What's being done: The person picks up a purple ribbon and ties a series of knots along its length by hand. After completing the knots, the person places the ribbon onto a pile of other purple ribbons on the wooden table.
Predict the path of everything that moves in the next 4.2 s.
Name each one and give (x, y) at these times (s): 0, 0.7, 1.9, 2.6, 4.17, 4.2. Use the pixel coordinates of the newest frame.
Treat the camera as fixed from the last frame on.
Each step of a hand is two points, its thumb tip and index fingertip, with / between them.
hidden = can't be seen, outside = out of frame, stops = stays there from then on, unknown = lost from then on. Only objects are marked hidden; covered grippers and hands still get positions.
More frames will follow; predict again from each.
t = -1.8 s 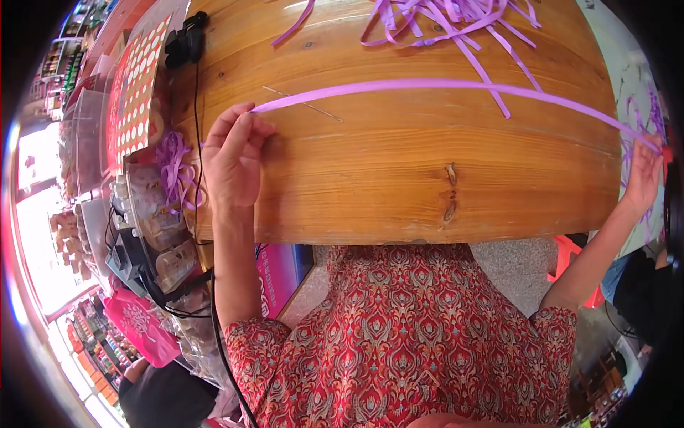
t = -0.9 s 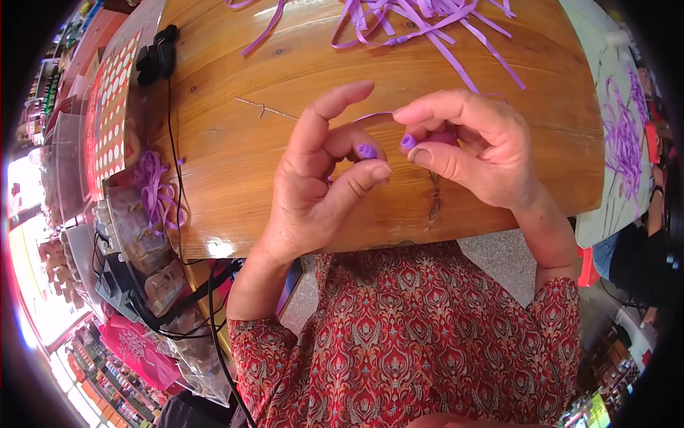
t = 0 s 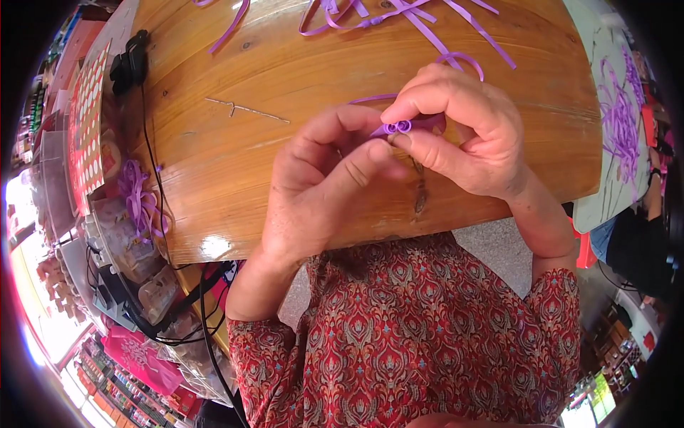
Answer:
purple ribbon with clasp: (383, 98) (366, 99) (380, 94) (377, 95) (384, 91) (384, 91)
left hand: (387, 152)/(387, 114) (360, 128)/(352, 108) (376, 134)/(372, 129) (384, 147)/(378, 137) (404, 195)/(391, 159) (403, 196)/(389, 161)
right hand: (402, 143)/(395, 119) (406, 132)/(379, 97) (408, 132)/(401, 114) (406, 143)/(403, 125) (421, 172)/(412, 140) (422, 173)/(412, 141)

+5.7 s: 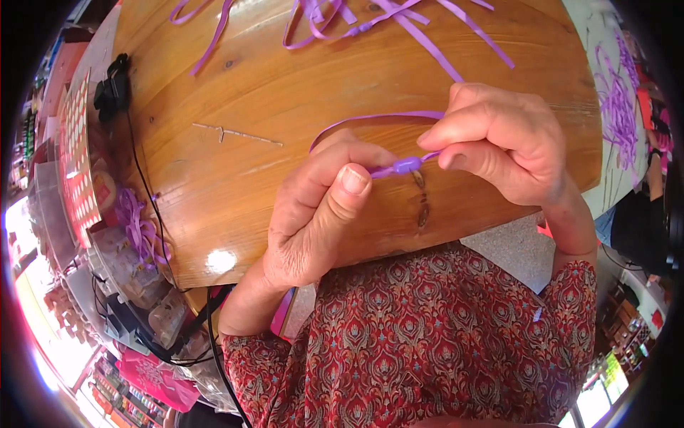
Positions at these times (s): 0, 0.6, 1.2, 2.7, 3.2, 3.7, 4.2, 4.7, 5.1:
purple ribbon with clasp: (406, 114) (590, 123) (641, 110) hidden hidden hidden hidden hidden hidden
purple ribbon with bead: hidden hidden hidden (354, 80) (361, 76) (290, 125) (287, 130) (310, 117) (314, 122)
left hand: (364, 175)/(388, 158) (386, 151)/(392, 132) (395, 150)/(397, 143) (310, 108)/(294, 57) (326, 83)/(327, 62) (413, 118)/(412, 107) (416, 112)/(416, 102) (422, 123)/(422, 102) (421, 120)/(421, 105)
right hand: (443, 170)/(433, 136) (646, 126)/(642, 112) (597, 67)/(595, 55) (474, 100)/(469, 85) (484, 95)/(481, 78) (457, 113)/(450, 95) (461, 150)/(446, 133) (443, 120)/(424, 88) (433, 126)/(429, 92)

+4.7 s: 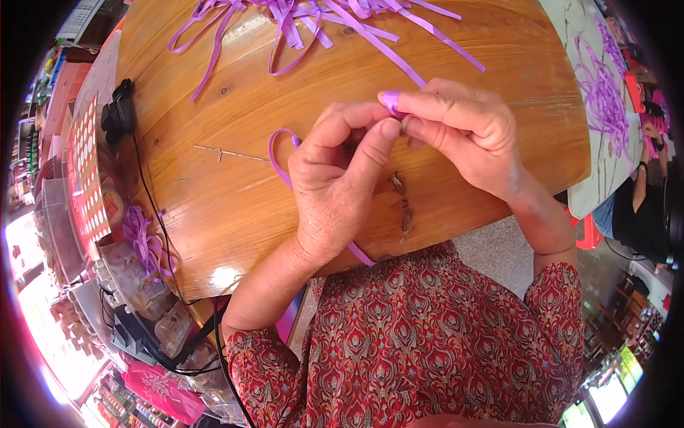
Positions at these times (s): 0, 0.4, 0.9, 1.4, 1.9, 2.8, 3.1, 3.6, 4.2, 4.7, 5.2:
left hand: (391, 131)/(390, 113) (390, 129)/(390, 115) (388, 130)/(391, 123) (387, 126)/(386, 130) (386, 123)/(382, 120) (382, 140)/(385, 122) (377, 136)/(379, 117) (372, 132)/(380, 118) (376, 129)/(385, 117) (391, 137)/(386, 126) (382, 139)/(383, 127)
right hand: (411, 127)/(388, 99) (403, 133)/(394, 103) (407, 131)/(383, 108) (418, 128)/(399, 102) (402, 132)/(404, 115) (408, 116)/(401, 122) (409, 119)/(402, 104) (409, 132)/(403, 112) (408, 133)/(403, 122) (413, 134)/(411, 123) (420, 127)/(417, 117)

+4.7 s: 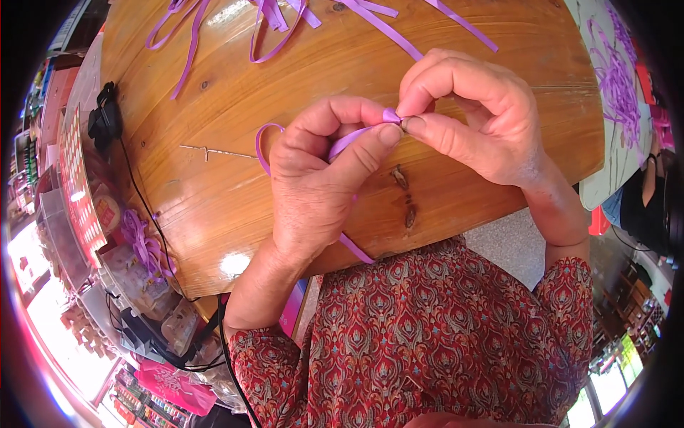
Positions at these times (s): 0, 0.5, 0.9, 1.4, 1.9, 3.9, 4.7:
purple ribbon with bead: (281, 128) (275, 123) (273, 123) (271, 122) (268, 123) (276, 130) (280, 134)
left hand: (392, 131)/(386, 117) (381, 133)/(382, 118) (377, 127)/(378, 113) (376, 125)/(375, 119) (367, 122)/(368, 118) (383, 124)/(381, 109) (382, 131)/(383, 121)
right hand: (418, 127)/(415, 114) (426, 118)/(422, 107) (410, 137)/(389, 82) (424, 114)/(413, 104) (416, 128)/(399, 89) (407, 128)/(381, 101) (403, 137)/(383, 109)

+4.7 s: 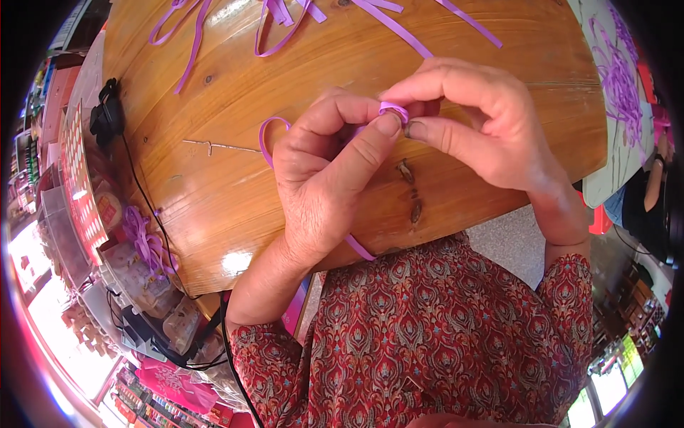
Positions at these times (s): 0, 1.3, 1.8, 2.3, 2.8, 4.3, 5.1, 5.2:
purple ribbon with bead: (286, 125) (286, 123) (284, 118) (285, 118) (284, 117) (282, 114) (354, 178) (353, 176)
left hand: (389, 124)/(391, 113) (397, 119)/(388, 108) (385, 116)/(386, 104) (396, 119)/(395, 107) (402, 134)/(394, 117) (385, 124)/(384, 128) (363, 109)/(363, 120) (360, 106)/(360, 118)
right hand: (410, 130)/(391, 101) (421, 107)/(419, 102) (415, 120)/(409, 95) (431, 115)/(427, 102) (439, 106)/(438, 94) (434, 137)/(419, 85) (424, 128)/(417, 95) (423, 128)/(415, 88)

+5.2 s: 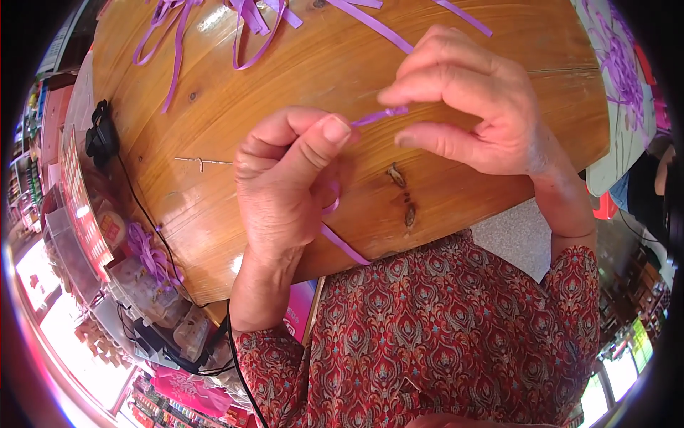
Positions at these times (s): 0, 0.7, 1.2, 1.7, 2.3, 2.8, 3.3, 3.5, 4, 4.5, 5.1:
purple ribbon with bead: (337, 193) (317, 214) (292, 175) (311, 116) (344, 117) (258, 60) (286, 96) (285, 98) (285, 97) (285, 96) (290, 98)
left hand: (338, 119)/(340, 131) (208, 216)/(224, 193) (101, 187)/(126, 165) (134, 147)/(147, 131) (478, 138)/(473, 101) (339, 83)/(346, 44) (416, 137)/(413, 132) (412, 135)/(410, 130) (419, 151)/(422, 140) (410, 129)/(406, 106) (420, 135)/(418, 114)
right hand: (409, 133)/(395, 94) (333, 249)/(283, 206) (426, 137)/(410, 123) (523, 90)/(509, 78) (499, 140)/(490, 121) (473, 118)/(458, 101) (494, 117)/(488, 92) (481, 138)/(480, 96) (456, 134)/(454, 118) (465, 136)/(432, 117) (439, 129)/(423, 107)

